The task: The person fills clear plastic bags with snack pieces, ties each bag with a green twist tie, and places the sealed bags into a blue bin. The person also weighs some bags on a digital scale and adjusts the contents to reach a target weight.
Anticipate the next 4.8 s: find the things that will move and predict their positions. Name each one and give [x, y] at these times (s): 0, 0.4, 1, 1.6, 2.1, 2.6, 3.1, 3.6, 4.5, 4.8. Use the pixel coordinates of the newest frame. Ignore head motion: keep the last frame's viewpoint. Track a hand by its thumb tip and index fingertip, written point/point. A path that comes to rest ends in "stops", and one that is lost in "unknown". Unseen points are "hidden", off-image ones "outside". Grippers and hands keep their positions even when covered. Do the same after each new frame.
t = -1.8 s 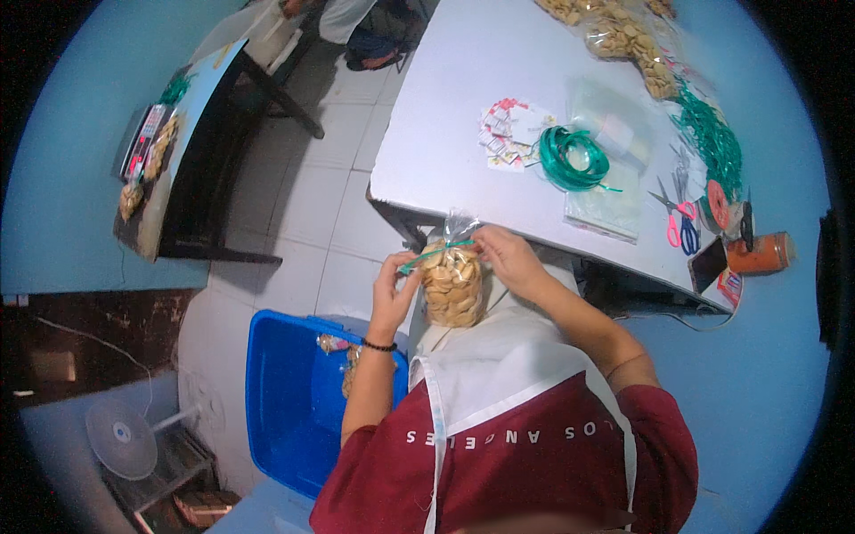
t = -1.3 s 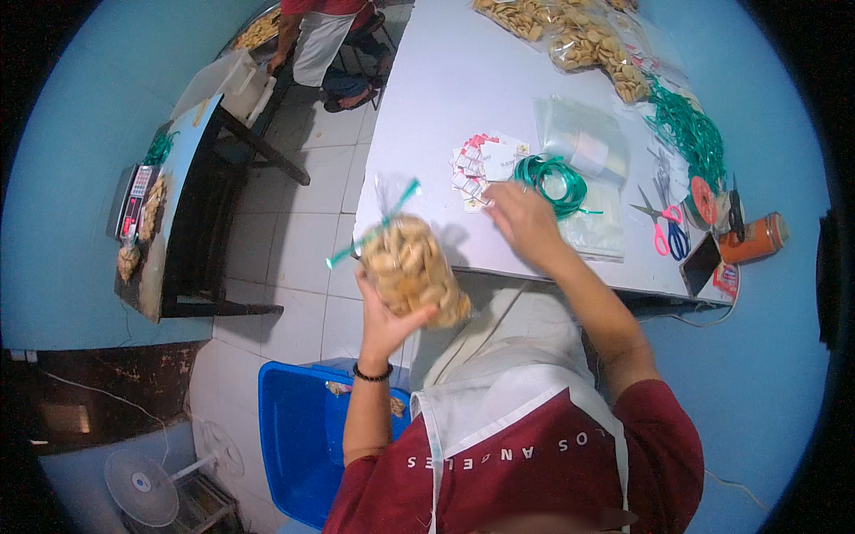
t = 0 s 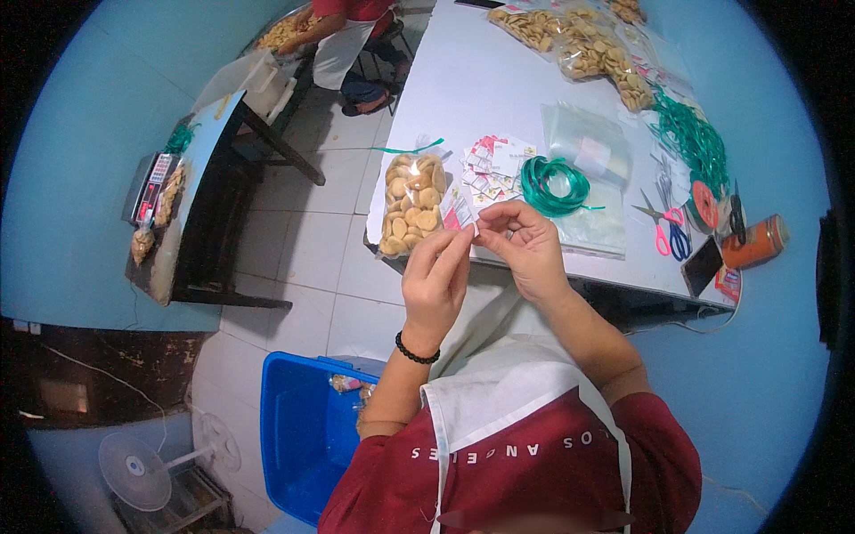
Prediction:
clear bag of snacks: [412, 203] [412, 203] [412, 203] [412, 203] [412, 203] [412, 203] [412, 203] [418, 195] [405, 278] [345, 359]
pink and white label sticker: [458, 208] [450, 210] [456, 217] [488, 195] [480, 193] [391, 212] [420, 214] [416, 196] [415, 317] hidden
white sticker backing paper: hidden hidden hidden hidden [562, 185] [591, 157] stops
green ribbon tie: [412, 150] [412, 150] [412, 150] [412, 150] [412, 150] [412, 150] [412, 150] [406, 147] [351, 271] hidden
left hand: [464, 252]/[468, 229] [465, 259]/[472, 241] [478, 258]/[482, 238] [491, 235]/[491, 216] [448, 207]/[449, 204] [397, 227]/[395, 224] [431, 263]/[431, 250] [424, 230]/[413, 204] [362, 267]/[365, 245] [300, 345]/[313, 345]
right hand: [481, 236]/[480, 213] [482, 246]/[487, 221] [488, 241]/[487, 229] [504, 227]/[505, 215] [600, 193]/[596, 184] [626, 174]/[626, 165] [440, 199]/[447, 201] [430, 214]/[439, 173] [425, 327]/[409, 240] [428, 322]/[404, 281]

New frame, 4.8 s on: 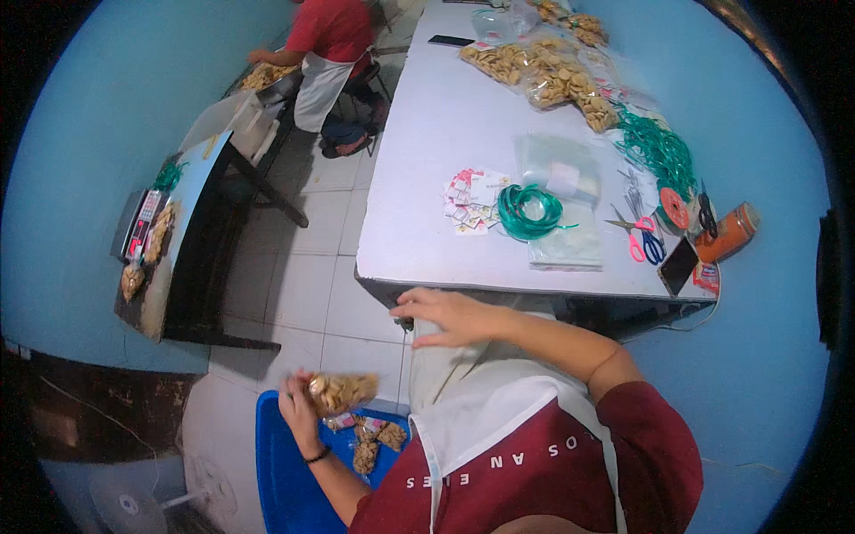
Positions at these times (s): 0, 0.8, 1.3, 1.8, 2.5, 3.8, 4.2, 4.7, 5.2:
clear bag of snacks: [597, 109] [597, 109] [597, 109] [597, 109] [593, 101] [441, 332] [459, 344] stops
left hand: [296, 378]/[308, 379] [403, 276]/[397, 257] [427, 264]/[421, 250] [425, 261]/[422, 247] [421, 258]/[422, 246] [469, 369]/[414, 309] [463, 327]/[461, 306] [467, 320]/[466, 321] [454, 319]/[447, 319]
right hand: [420, 347]/[395, 310] [544, 102]/[548, 91] [549, 76]/[554, 74] [548, 93]/[553, 87] [591, 62]/[594, 59] [460, 360]/[431, 305] [439, 328]/[436, 321] [537, 220]/[540, 217] [539, 214]/[541, 212]

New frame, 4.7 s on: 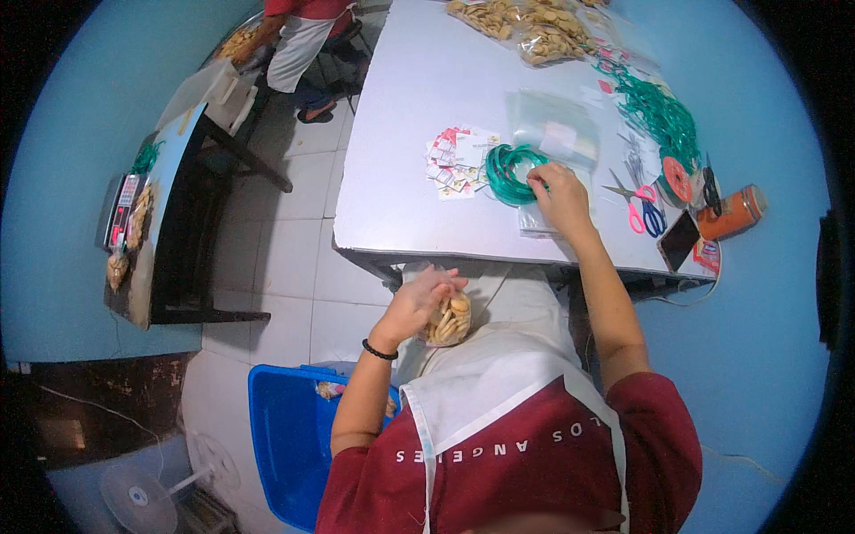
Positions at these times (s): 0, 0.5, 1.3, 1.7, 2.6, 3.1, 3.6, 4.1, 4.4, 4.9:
clear bag of snacks: [448, 318] [441, 314] [449, 277] [486, 271] [439, 155] [438, 214] [406, 197] [416, 302] [444, 326] [442, 313]
green ribbon tie: hidden [525, 171] [479, 237] [464, 230] [414, 209] [440, 185] [413, 214] [413, 241] [426, 297] [425, 282]
left hand: [452, 292]/[452, 291] [439, 290]/[432, 289] [419, 204]/[413, 208] [436, 177]/[430, 194] [378, 128]/[373, 140] [421, 191]/[411, 193] [382, 166]/[366, 181] [412, 246]/[395, 243] [417, 286]/[403, 293] [410, 282]/[406, 282]
right hand: [530, 183]/[533, 180] [532, 177]/[534, 174] [492, 246]/[511, 255] [475, 210]/[492, 219] [427, 268]/[442, 273] [464, 204]/[486, 202] [435, 248]/[464, 255] [419, 248]/[434, 239] [436, 305]/[445, 300] [448, 286]/[457, 290]

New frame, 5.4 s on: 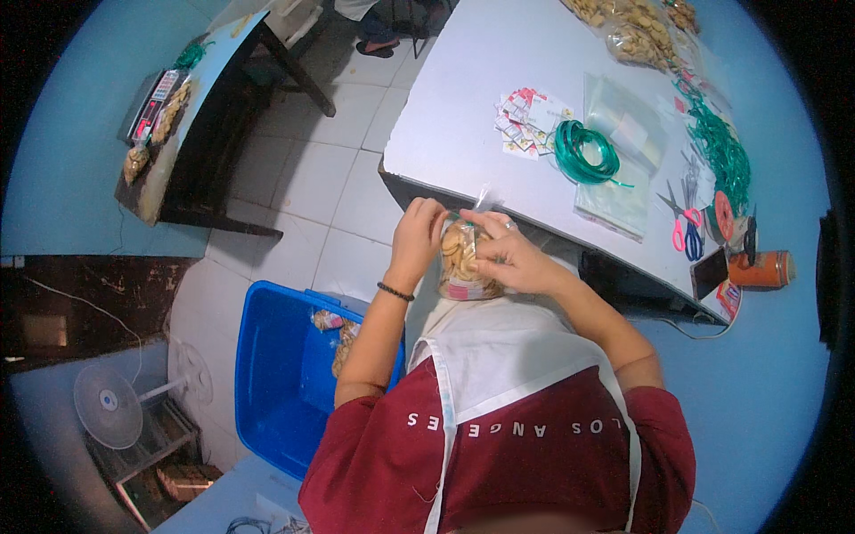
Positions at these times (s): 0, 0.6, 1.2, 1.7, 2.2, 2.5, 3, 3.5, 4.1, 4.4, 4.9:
clear bag of snacks: [465, 263] [471, 276] [469, 270] [466, 260] [465, 269] [467, 268] [463, 265] [468, 265] [468, 264] [461, 146] [447, 73]
green ribbon tie: [456, 216] [472, 227] [454, 234] [471, 226] [456, 209] [458, 215] [462, 226] [462, 220] [466, 250] [425, 194] [464, 106]
left hand: [443, 216]/[439, 212] [470, 239]/[467, 225] [462, 241]/[454, 239] [439, 258]/[442, 251] [461, 231]/[455, 223] [463, 239]/[460, 234] [458, 236]/[451, 237] [454, 228]/[449, 231] [451, 247]/[454, 225] [409, 169]/[410, 165] [440, 156]/[421, 125]
right hand: [478, 266]/[478, 263] [476, 254]/[471, 255] [482, 236]/[475, 228] [489, 202]/[482, 207] [470, 231]/[466, 224] [467, 224]/[463, 219] [475, 226]/[466, 220] [471, 223]/[465, 220] [486, 251]/[482, 244] [584, 109]/[582, 105] [611, 52]/[620, 36]

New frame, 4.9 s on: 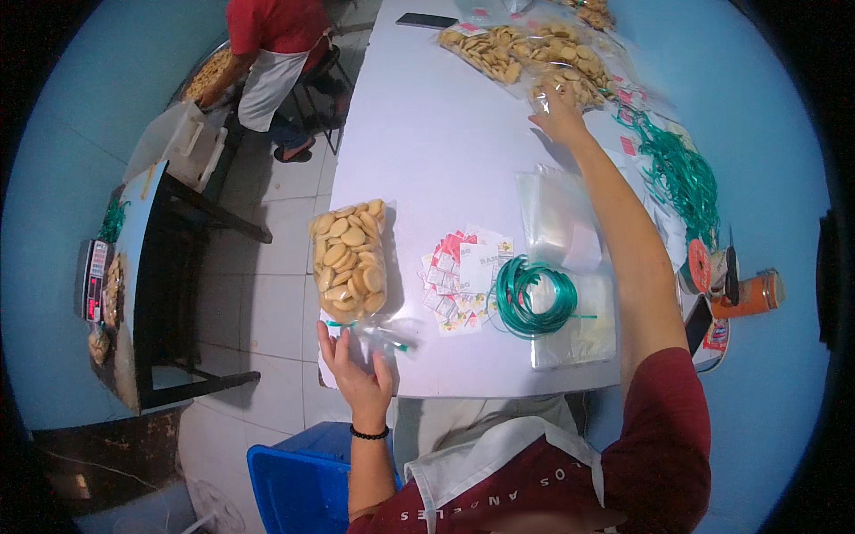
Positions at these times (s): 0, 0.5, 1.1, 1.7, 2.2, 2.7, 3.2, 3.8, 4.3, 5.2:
clear bag of snacks: [562, 87] [564, 98] [494, 502] [434, 465] [452, 511] [454, 465] [450, 473] [449, 479] [459, 491] [472, 513]
green ribbon tie: hidden hidden hidden hidden hidden hidden [544, 283] [539, 286] [485, 408] [487, 422]
left hand: [375, 349]/[343, 330] [377, 346]/[350, 331] [491, 473]/[447, 377] [464, 476]/[401, 417] [458, 450]/[458, 432] [452, 422]/[446, 414] [449, 431]/[441, 423] [447, 435]/[438, 431] [442, 425]/[425, 418] [451, 434]/[437, 428]
right hand: [536, 112]/[543, 87] [571, 100]/[575, 92] [605, 390]/[602, 365] [450, 470]/[421, 421] [431, 481]/[435, 474] [542, 300]/[548, 292] [549, 296]/[551, 278] [558, 299]/[560, 287] [516, 408]/[524, 405] [524, 411]/[533, 408]

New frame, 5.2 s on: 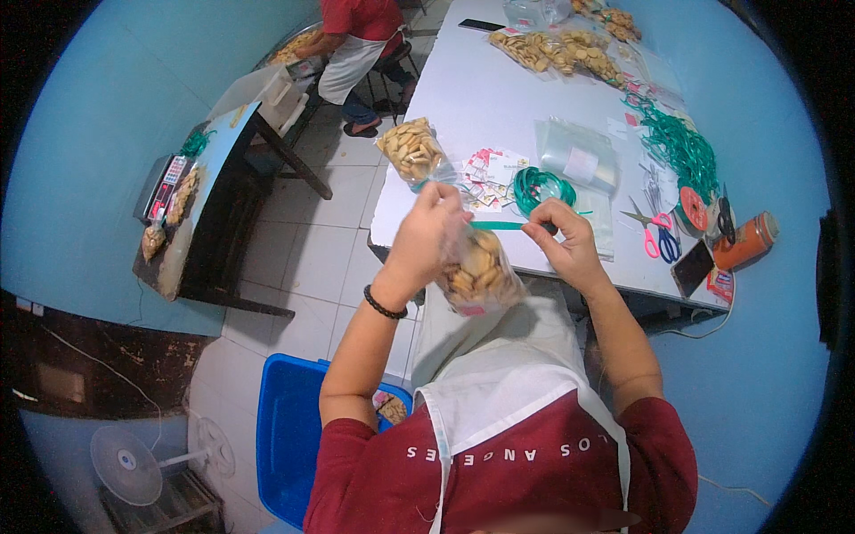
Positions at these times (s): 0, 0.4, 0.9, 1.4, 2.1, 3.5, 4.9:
clear bag of snacks: [478, 272] [529, 230] [525, 212] [521, 266] [450, 327] stops
green ribbon tie: [496, 226] [446, 214] [429, 217] [436, 259] [442, 295] [446, 286] [441, 285]
left hand: [468, 225]/[458, 216] [432, 167]/[443, 195] [407, 174]/[427, 195] [400, 172]/[426, 204] [442, 297]/[439, 295] [451, 305]/[448, 295] [446, 299]/[441, 294]
right hand: [525, 229]/[533, 230] [466, 290]/[476, 296] [452, 256]/[468, 265] [461, 230]/[476, 233] [465, 304]/[472, 304] [455, 287]/[451, 283] [452, 289]/[446, 281]

